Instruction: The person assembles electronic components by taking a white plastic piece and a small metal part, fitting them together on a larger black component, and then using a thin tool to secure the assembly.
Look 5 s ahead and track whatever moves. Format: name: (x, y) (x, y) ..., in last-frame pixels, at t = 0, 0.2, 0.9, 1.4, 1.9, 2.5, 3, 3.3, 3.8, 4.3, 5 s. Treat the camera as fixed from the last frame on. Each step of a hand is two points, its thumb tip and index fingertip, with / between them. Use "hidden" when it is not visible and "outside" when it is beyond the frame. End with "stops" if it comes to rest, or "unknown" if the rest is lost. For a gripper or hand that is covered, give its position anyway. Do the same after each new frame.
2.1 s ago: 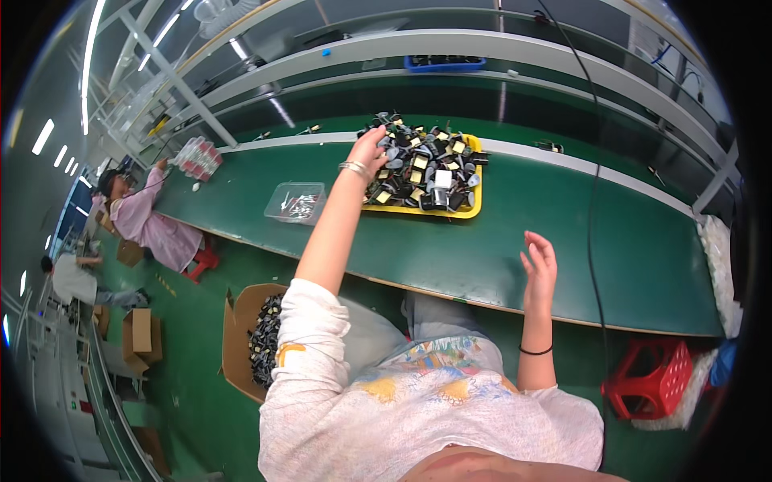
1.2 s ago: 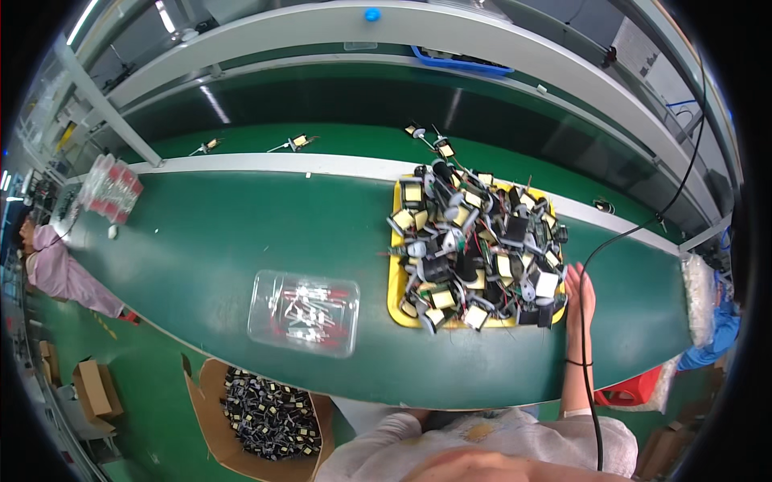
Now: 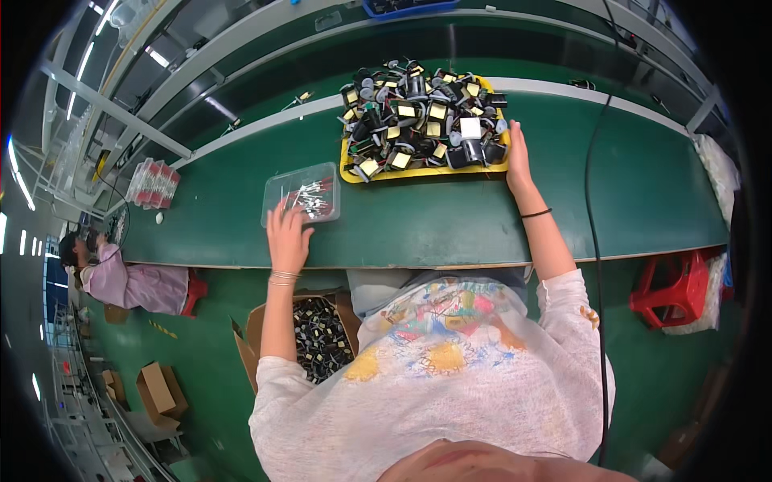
clear plastic box of wired pins: (302, 195) (348, 232) (413, 204) stops
black component with pale oval cap: hidden (373, 192) (373, 192) (321, 203) (382, 134) (375, 106) (397, 121) (420, 132) (417, 136) (392, 108) (395, 108)
thin metal pin with red wires: hidden hidden hidden hidden hidden (421, 92) (411, 101) (431, 99) (433, 107) (465, 93) (434, 124)
left hand: (310, 232)/(303, 216) (345, 265)/(353, 261) (368, 214)/(391, 196) (341, 208)/(330, 201) (399, 149)/(397, 125) (382, 127)/(382, 95) (401, 150)/(412, 120) (427, 152)/(429, 122) (420, 154)/(431, 129) (408, 122)/(382, 94) (409, 118)/(383, 96)
right hand: (519, 123)/(509, 121) (522, 126)/(512, 123) (526, 156)/(542, 141) (442, 140)/(439, 132) (443, 243)/(444, 239) (423, 114)/(425, 113) (419, 111)/(415, 100) (427, 102)/(426, 100) (432, 114)/(426, 103) (446, 104)/(462, 81) (429, 129)/(430, 99)

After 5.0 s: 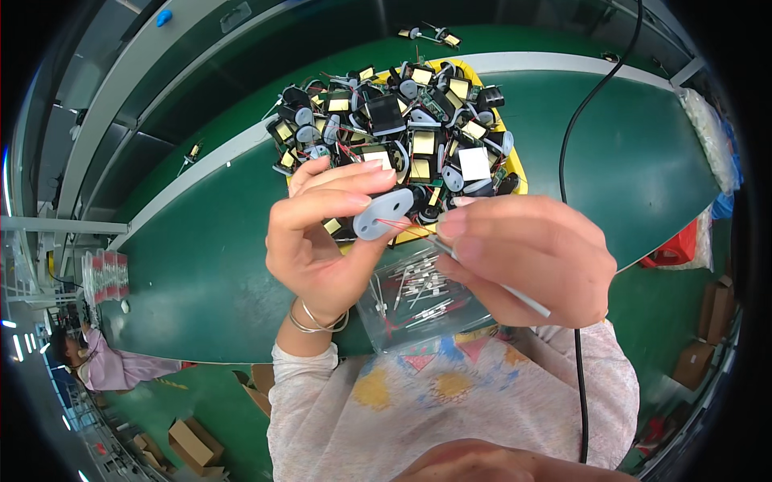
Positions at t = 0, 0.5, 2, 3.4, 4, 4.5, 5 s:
black component with pale oval cap: (381, 214) (379, 205) (376, 216) (370, 218) (368, 220) (365, 222) (356, 224)
thin metal pin with red wires: (473, 270) (484, 250) (510, 250) (568, 236) (553, 242) (564, 237) (571, 252)
left hand: (406, 214)/(353, 197) (403, 204)/(350, 192) (403, 216)/(346, 200) (399, 216)/(329, 207) unknown
right hand: (452, 252)/(472, 236) (440, 249)/(456, 231) (438, 259)/(452, 234) (444, 266)/(464, 242) (434, 273)/(463, 253) (453, 275)/(454, 244) (450, 294)/(461, 269)

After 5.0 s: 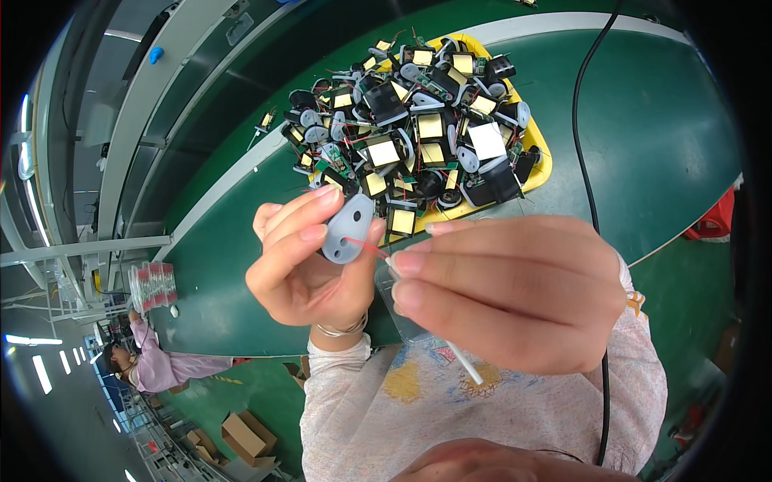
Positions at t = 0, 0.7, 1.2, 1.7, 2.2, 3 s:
black component with pale oval cap: (346, 229) (372, 232) (387, 239) (304, 124) (262, 116) (233, 134)
thin metal pin with red wires: (428, 315) (453, 232) (423, 234) (317, 75) (296, 81) (233, 106)
left hand: (386, 216)/(304, 226) (418, 262)/(350, 217) (411, 257)/(366, 244) (275, 141)/(269, 134) (261, 98)/(257, 94) outside
right hand: (432, 300)/(431, 277) (436, 227)/(423, 213) (441, 238)/(425, 238) (573, 324)/(434, 99) outside/(390, 469) unknown

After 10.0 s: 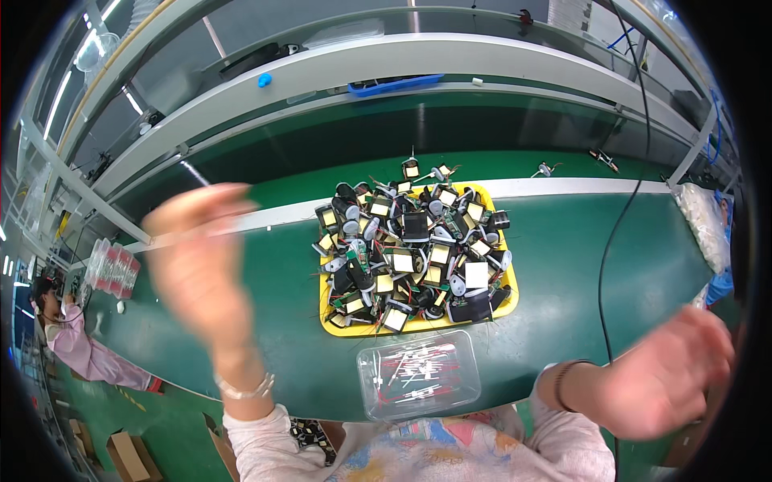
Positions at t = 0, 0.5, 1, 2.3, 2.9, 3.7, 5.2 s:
black component with pale oval cap: hidden (392, 228) (354, 233) hidden (337, 262) (391, 303) (415, 288)
thin metal pin with red wires: hidden hidden hidden hidden (444, 294) (445, 263) (491, 294)
left hand: (230, 254)/(233, 223) (393, 246)/(402, 223) (356, 247)/(348, 207) unknown
right hand: (681, 369)/(702, 339) (425, 396)/(422, 394) (416, 392)/(402, 386) (413, 396)/(406, 387) (431, 277)/(430, 219) (440, 292)/(451, 193) (469, 295)/(484, 275)

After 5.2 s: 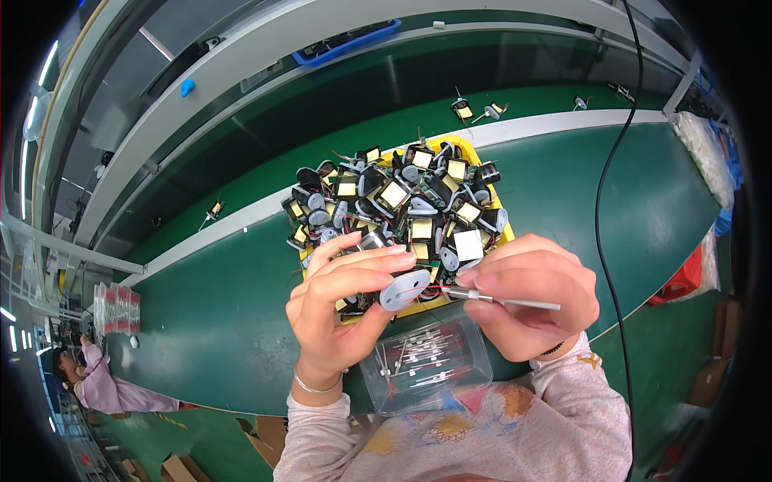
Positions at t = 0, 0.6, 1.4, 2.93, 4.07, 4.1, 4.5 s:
black component with pale oval cap: (402, 290) (398, 289) (399, 285) (392, 282) (403, 299) (398, 303) (390, 306)
thin metal pin with red wires: (492, 299) (494, 295) (461, 332) (457, 330) (458, 317) (457, 311) (428, 301)
left hand: (409, 288)/(381, 277) (408, 288)/(379, 277) (404, 283)/(375, 277) (405, 282)/(371, 273) (410, 298)/(390, 282) (415, 303)/(394, 281) (420, 322)/(384, 303)
right hand: (466, 298)/(481, 280) (462, 303)/(477, 278) (453, 332)/(459, 313) (445, 321)/(456, 314) (445, 314)/(444, 304) (442, 310)/(443, 298) (456, 311)/(447, 292)

